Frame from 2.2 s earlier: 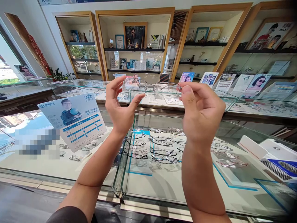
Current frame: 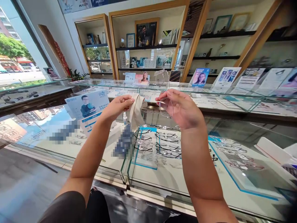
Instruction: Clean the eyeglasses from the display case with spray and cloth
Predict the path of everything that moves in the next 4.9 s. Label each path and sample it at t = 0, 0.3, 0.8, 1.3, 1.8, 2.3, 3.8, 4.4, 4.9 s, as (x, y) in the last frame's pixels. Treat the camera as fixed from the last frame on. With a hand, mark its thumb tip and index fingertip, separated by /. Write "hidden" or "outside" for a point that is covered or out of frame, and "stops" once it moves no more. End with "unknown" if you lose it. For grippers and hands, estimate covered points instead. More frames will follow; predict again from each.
clear thin-framed eyeglasses: (162, 89) (172, 88) (161, 89) (163, 89) (164, 87) (162, 89) (148, 99) (152, 95) (148, 99)
beige cleaning cloth: (136, 113) (153, 119) (151, 118) (156, 123) (155, 116) (153, 116) (143, 119) (145, 108) (143, 108)
left hand: (136, 101)/(133, 106) (160, 101)/(157, 106) (164, 100)/(163, 107) (160, 92)/(167, 102) (166, 100)/(163, 106) (157, 92)/(161, 101) (147, 85)/(143, 91) (155, 92)/(152, 96) (149, 88)/(140, 87)
right hand: (165, 91)/(162, 98) (171, 86)/(168, 93) (160, 88)/(159, 96) (160, 88)/(160, 96) (162, 87)/(163, 95) (160, 90)/(162, 96) (144, 102)/(148, 108) (150, 98)/(152, 104) (144, 101)/(148, 108)

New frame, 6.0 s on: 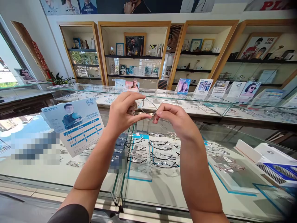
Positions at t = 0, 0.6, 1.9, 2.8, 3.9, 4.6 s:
clear thin-framed eyeglasses: (149, 108) (149, 97) (156, 93) (152, 92) (152, 90) (151, 93)
beige cleaning cloth: (133, 108) (117, 105) (129, 106) (125, 106) stops
left hand: (153, 117)/(146, 98) (140, 101)/(120, 87) (145, 101)/(136, 87) (144, 101)/(131, 84) (141, 102)/(128, 83) (140, 99)/(129, 86)
right hand: (156, 112)/(159, 119) (160, 107)/(175, 90) (170, 101)/(179, 86) (168, 102)/(176, 87) (168, 102)/(179, 84) (167, 101)/(172, 87)

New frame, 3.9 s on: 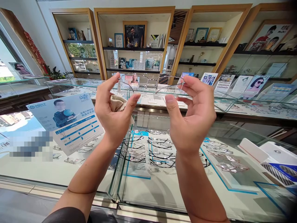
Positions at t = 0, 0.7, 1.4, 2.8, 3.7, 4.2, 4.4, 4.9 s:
clear thin-framed eyeglasses: (150, 83) (148, 86) (152, 84) (139, 85) (146, 89) (148, 90) (147, 91) (146, 104)
beige cleaning cloth: (117, 103) (116, 102) (120, 101) (115, 104) (121, 105) (122, 105) (122, 105) (125, 127)
left hand: (137, 98)/(120, 74) (136, 94)/(122, 78) (141, 95)/(128, 78) (135, 95)/(110, 73) (139, 97)/(116, 77) (140, 97)/(120, 78) (138, 96)/(120, 79) (135, 94)/(142, 89)
right hand: (169, 97)/(183, 75) (168, 96)/(175, 79) (166, 101)/(184, 75) (168, 97)/(170, 78) (181, 96)/(173, 82) (182, 94)/(175, 81) (178, 93)/(170, 84) (164, 101)/(156, 97)

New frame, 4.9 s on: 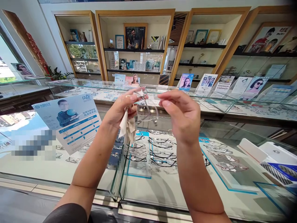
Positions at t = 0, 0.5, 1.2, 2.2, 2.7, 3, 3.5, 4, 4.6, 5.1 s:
clear thin-framed eyeglasses: (148, 104) (137, 124) (178, 135) (176, 136) (175, 136) (173, 134) (173, 134) hidden hidden hidden
beige cleaning cloth: (127, 126) (124, 136) (100, 148) (104, 144) (105, 143) (105, 142) (106, 141) (106, 142) (121, 153) (125, 162)
dark-rimmed eyeglasses: hidden hidden hidden hidden hidden hidden (175, 133) (166, 124) (148, 131) (139, 137)
left hand: (138, 95)/(144, 90) (149, 106)/(148, 120) (105, 145)/(104, 147) (109, 143)/(108, 145) (109, 142)/(108, 144) (109, 142)/(108, 143) (109, 141)/(108, 143) (108, 140)/(109, 143) (139, 130)/(138, 135) (146, 140)/(142, 145)
right hand: (165, 101)/(157, 97) (149, 117)/(140, 116) (182, 131)/(180, 132) (183, 137)/(180, 138) (184, 137)/(180, 137) (187, 132)/(186, 132) (181, 135)/(178, 133) (171, 123)/(170, 122) (153, 129)/(150, 129) (146, 135)/(142, 134)

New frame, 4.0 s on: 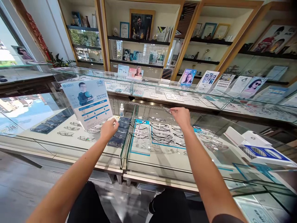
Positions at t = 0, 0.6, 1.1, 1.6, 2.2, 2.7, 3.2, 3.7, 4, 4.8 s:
beige cleaning cloth: (114, 123) (129, 130) (133, 136) (132, 134) (132, 133) stops
dark-rimmed eyeglasses: (166, 111) (152, 114) (144, 118) (146, 115) (144, 113) (146, 115) stops
left hand: (117, 122)/(117, 124) (144, 113)/(143, 117) (150, 120)/(147, 124) (148, 116)/(145, 119) (146, 114)/(142, 118) (147, 115)/(143, 119) (147, 116)/(143, 120) stops
right hand: (171, 110)/(170, 109) (156, 112)/(153, 113) (150, 117)/(147, 116) (152, 116)/(149, 115) (151, 114)/(151, 115) (151, 114)/(151, 120) (149, 115)/(151, 119) (149, 115)/(152, 119) (149, 115)/(151, 120) (148, 117)/(148, 120)

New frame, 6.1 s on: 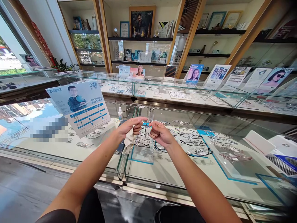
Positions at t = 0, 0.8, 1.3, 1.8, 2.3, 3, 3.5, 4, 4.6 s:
beige cleaning cloth: (129, 139) (128, 136) (96, 132) stops
dark-rimmed eyeglasses: (148, 125) (151, 120) (175, 112) (176, 112) (168, 114) (148, 125) (146, 127) (153, 123) (153, 124)
small white spray bottle: (120, 113) (120, 113) (120, 113) (120, 113) (122, 109) (130, 122) (132, 123) (136, 125) (121, 113)
left hand: (143, 118)/(145, 120) (141, 117)/(139, 118) (124, 114)/(122, 122) (126, 114)/(117, 107) (126, 112)/(126, 110) (135, 114)/(133, 125) (138, 117)/(132, 126) (143, 120)/(134, 127) (124, 116)/(121, 112)
right hand: (152, 124)/(150, 127) (166, 116)/(163, 117) (178, 112)/(174, 114) (178, 114)/(175, 114) (166, 117)/(164, 118) (144, 124)/(146, 128) (142, 126)/(144, 130) (151, 120)/(150, 123) (152, 120)/(151, 121)

